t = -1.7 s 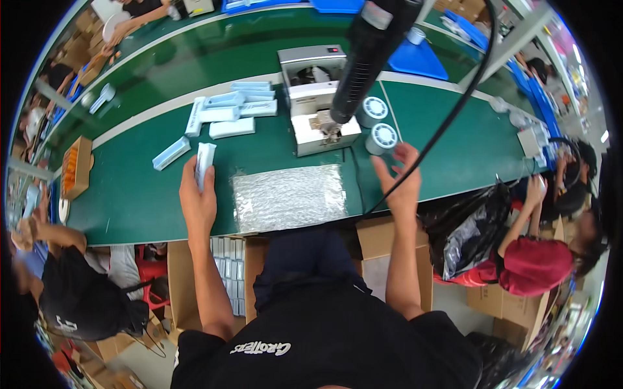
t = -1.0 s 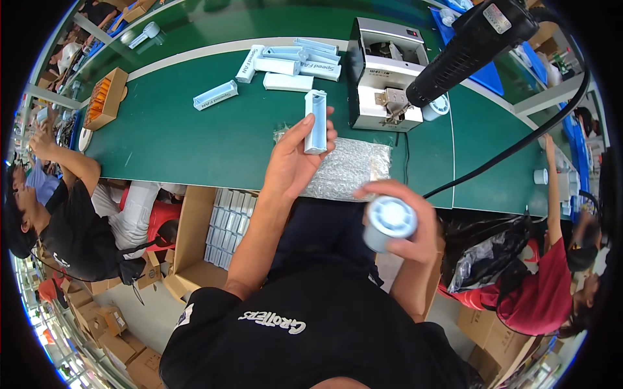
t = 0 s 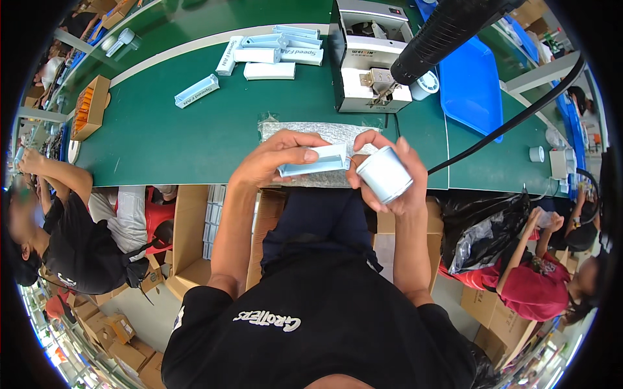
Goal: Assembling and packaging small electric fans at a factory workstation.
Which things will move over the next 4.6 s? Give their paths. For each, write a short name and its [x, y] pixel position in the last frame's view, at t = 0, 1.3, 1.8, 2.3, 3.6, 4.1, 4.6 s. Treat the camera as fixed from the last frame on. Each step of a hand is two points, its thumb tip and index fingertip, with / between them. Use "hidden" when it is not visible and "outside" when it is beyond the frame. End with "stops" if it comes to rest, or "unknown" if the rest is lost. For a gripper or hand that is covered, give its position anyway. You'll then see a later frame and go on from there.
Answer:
light blue fan handle: [313, 160] [332, 110] [328, 117] hidden [349, 109] [390, 124] [373, 132]
round light blue fan head: [385, 175] [352, 133] [349, 134] hidden [349, 128] [347, 151] [340, 140]
blue plastic tray: [470, 86] [470, 86] [486, 106] [515, 144] [525, 145] stops
left hand: [314, 156]/[330, 153] [346, 120]/[337, 106] [335, 124]/[328, 109] unknown
right hand: [410, 131]/[357, 148] [456, 174]/[474, 153] [472, 151]/[480, 158] [502, 180]/[504, 188] [359, 144]/[368, 108] [373, 132]/[377, 116] [357, 143]/[362, 120]

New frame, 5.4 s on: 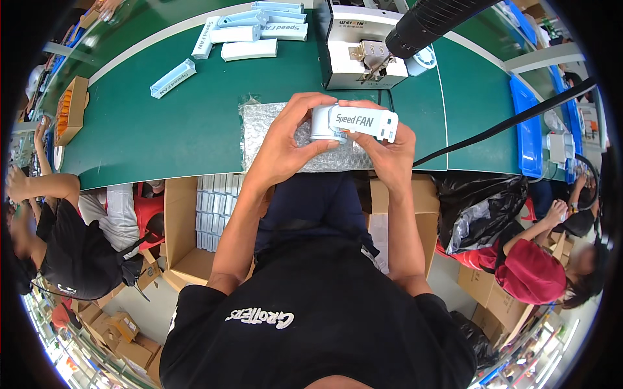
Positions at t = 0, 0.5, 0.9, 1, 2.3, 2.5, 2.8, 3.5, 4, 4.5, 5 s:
light blue fan handle: [363, 122] [350, 119] [324, 97] [323, 95] [333, 89] [335, 90] [342, 92] [326, 88] [328, 85] [331, 83] [327, 87]
black electric screwdriver: [430, 19] [430, 19] [485, 19] [507, 28] [492, 36] [476, 26] [479, 27] [452, 4] [507, 20] [459, 25] [410, 12]
left hand: [337, 145]/[333, 102] [342, 147]/[340, 105] [335, 137]/[320, 99] [334, 134]/[317, 96] [341, 131]/[321, 94] [342, 131]/[322, 95] [345, 132]/[326, 95] [338, 130]/[320, 92] stops
right hand: [347, 131]/[349, 107] [355, 133]/[365, 98] [481, 39]/[481, 16] [513, 37]/[492, 10] [569, 72]/[395, 41] [552, 56]/[383, 40] [525, 90]/[424, 65] unknown

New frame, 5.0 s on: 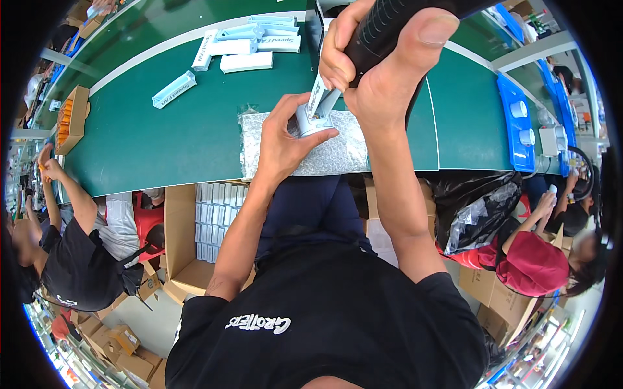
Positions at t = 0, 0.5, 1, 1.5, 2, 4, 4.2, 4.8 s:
light blue fan handle: [322, 95] [321, 93] [322, 95] [323, 89] [323, 88] [113, 105] stops
round light blue fan head: [312, 122] [314, 121] [313, 123] [313, 118] [314, 119] [128, 81] stops
black electric screwdriver: [394, 21] [472, 19] [427, 9] [505, 37] [455, 27] outside stops
light blue fan handle: [174, 88] [174, 88] [174, 88] [174, 88] [174, 88] [179, 88] [156, 108] [243, 102]
round light blue fan head: [404, 67] [404, 67] hidden hidden hidden [407, 68] [498, 101] [342, 123]
left hand: [337, 134]/[317, 100] [335, 134]/[316, 100] [334, 135]/[316, 100] [336, 131]/[316, 97] [338, 131]/[318, 97] [170, 93]/[162, 83] [167, 113]/[157, 105] [256, 114]/[244, 90]
right hand: [441, 15]/[336, 31] [529, 34]/[448, 13] [512, 1]/outside [550, 103]/[438, 42] [521, 50]/[360, 43] [406, 71]/[423, 57] [497, 125]/[500, 100] [332, 150]/[360, 96]

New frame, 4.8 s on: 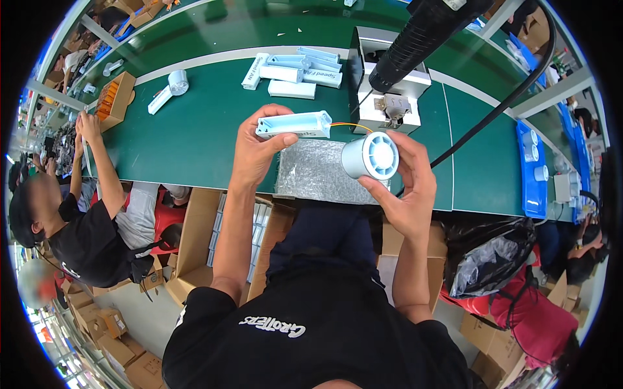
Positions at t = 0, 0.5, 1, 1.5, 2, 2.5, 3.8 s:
light blue fan handle: [294, 124] [298, 126] [319, 118] [347, 135] [379, 143] [374, 156] [376, 164]
round light blue fan head: [371, 157] [363, 158] [346, 154] [340, 167] [343, 160] stops
left hand: [297, 138]/[290, 114] [302, 143]/[297, 118] [317, 132]/[322, 108] [330, 152]/[355, 128] [353, 182]/[351, 141] stops
right hand: [359, 179]/[388, 134] [354, 177]/[377, 138] [343, 174]/[362, 143] [340, 158]/[351, 132] [360, 149]/[372, 136] [355, 162]/[370, 143] [358, 169]/[376, 149]

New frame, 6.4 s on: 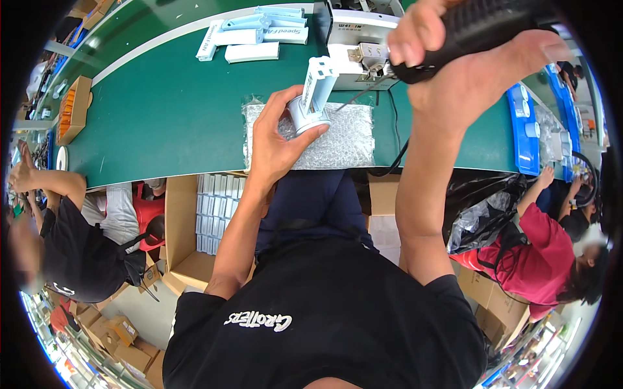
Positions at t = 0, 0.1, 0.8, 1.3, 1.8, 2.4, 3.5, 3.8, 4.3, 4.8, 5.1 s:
black electric screwdriver: [477, 27] [443, 25] [415, 29] [426, 12] [494, 37] [401, 29] [440, 17] [524, 58] [483, 26] [477, 26] [464, 19]
light blue fan handle: [317, 86] [318, 85] [329, 93] [323, 93] [330, 90] stops

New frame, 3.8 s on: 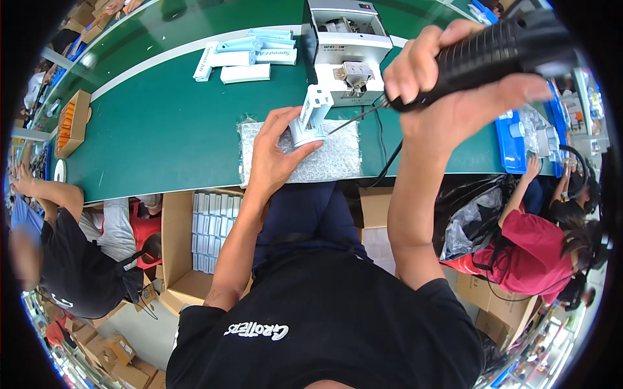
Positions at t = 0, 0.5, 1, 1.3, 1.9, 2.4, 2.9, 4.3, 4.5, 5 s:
black electric screwdriver: [482, 56] [443, 35] [435, 36] [422, 31] [491, 70] [394, 17] stops
light blue fan handle: [314, 108] [310, 106] [309, 106] [313, 108] [228, 91] [112, 106] [134, 94] stops
round light blue fan head: [308, 134] [304, 132] [304, 132] [305, 135] [257, 117] [136, 94] [151, 68] stops
left hand: [317, 145]/[302, 110] [317, 144]/[301, 110] [317, 144]/[300, 110] [318, 146]/[301, 110] [257, 118]/[244, 99] [116, 103]/[124, 100] [122, 106]/[126, 98] [402, 187]/[426, 141] [400, 187]/[423, 143] [397, 202]/[416, 158]
right hand: [540, 127]/[445, 36] [446, 69]/[362, 31] [471, 93]/[359, 28] [413, 59]/[353, 38] [497, 106]/[420, 55] [498, 110]/[450, 45] unknown

